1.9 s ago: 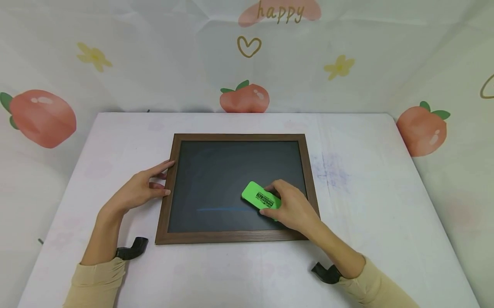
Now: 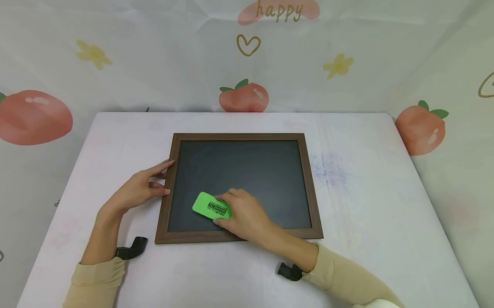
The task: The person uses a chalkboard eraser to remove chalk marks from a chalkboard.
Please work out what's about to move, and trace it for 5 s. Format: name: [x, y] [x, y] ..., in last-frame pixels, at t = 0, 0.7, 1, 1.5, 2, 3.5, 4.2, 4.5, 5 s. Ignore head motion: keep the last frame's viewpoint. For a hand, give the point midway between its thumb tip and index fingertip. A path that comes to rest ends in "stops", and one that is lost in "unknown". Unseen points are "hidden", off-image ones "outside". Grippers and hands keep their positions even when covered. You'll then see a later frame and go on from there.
green chalkboard eraser: [212, 207] [205, 213] [204, 211] [218, 203] [218, 202] [238, 204] [259, 201] [265, 199] [279, 190]
right hand: [213, 212] [205, 215] [206, 214] [220, 209] [218, 207] [239, 208] [261, 206] [266, 204] [279, 194]

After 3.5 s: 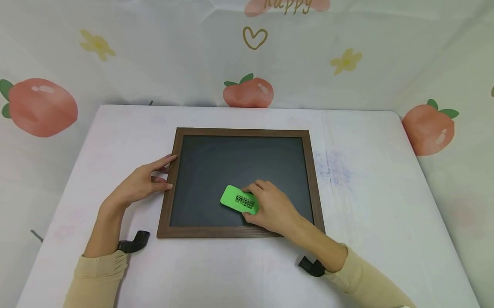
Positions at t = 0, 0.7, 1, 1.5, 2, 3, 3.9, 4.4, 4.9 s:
green chalkboard eraser: [240, 201] [262, 198] [267, 196] [282, 188] [283, 188] [290, 189] [323, 169] [333, 166] [333, 168]
right hand: [242, 205] [264, 203] [269, 202] [283, 192] [283, 192] [291, 190] [323, 171] [336, 165] [336, 167]

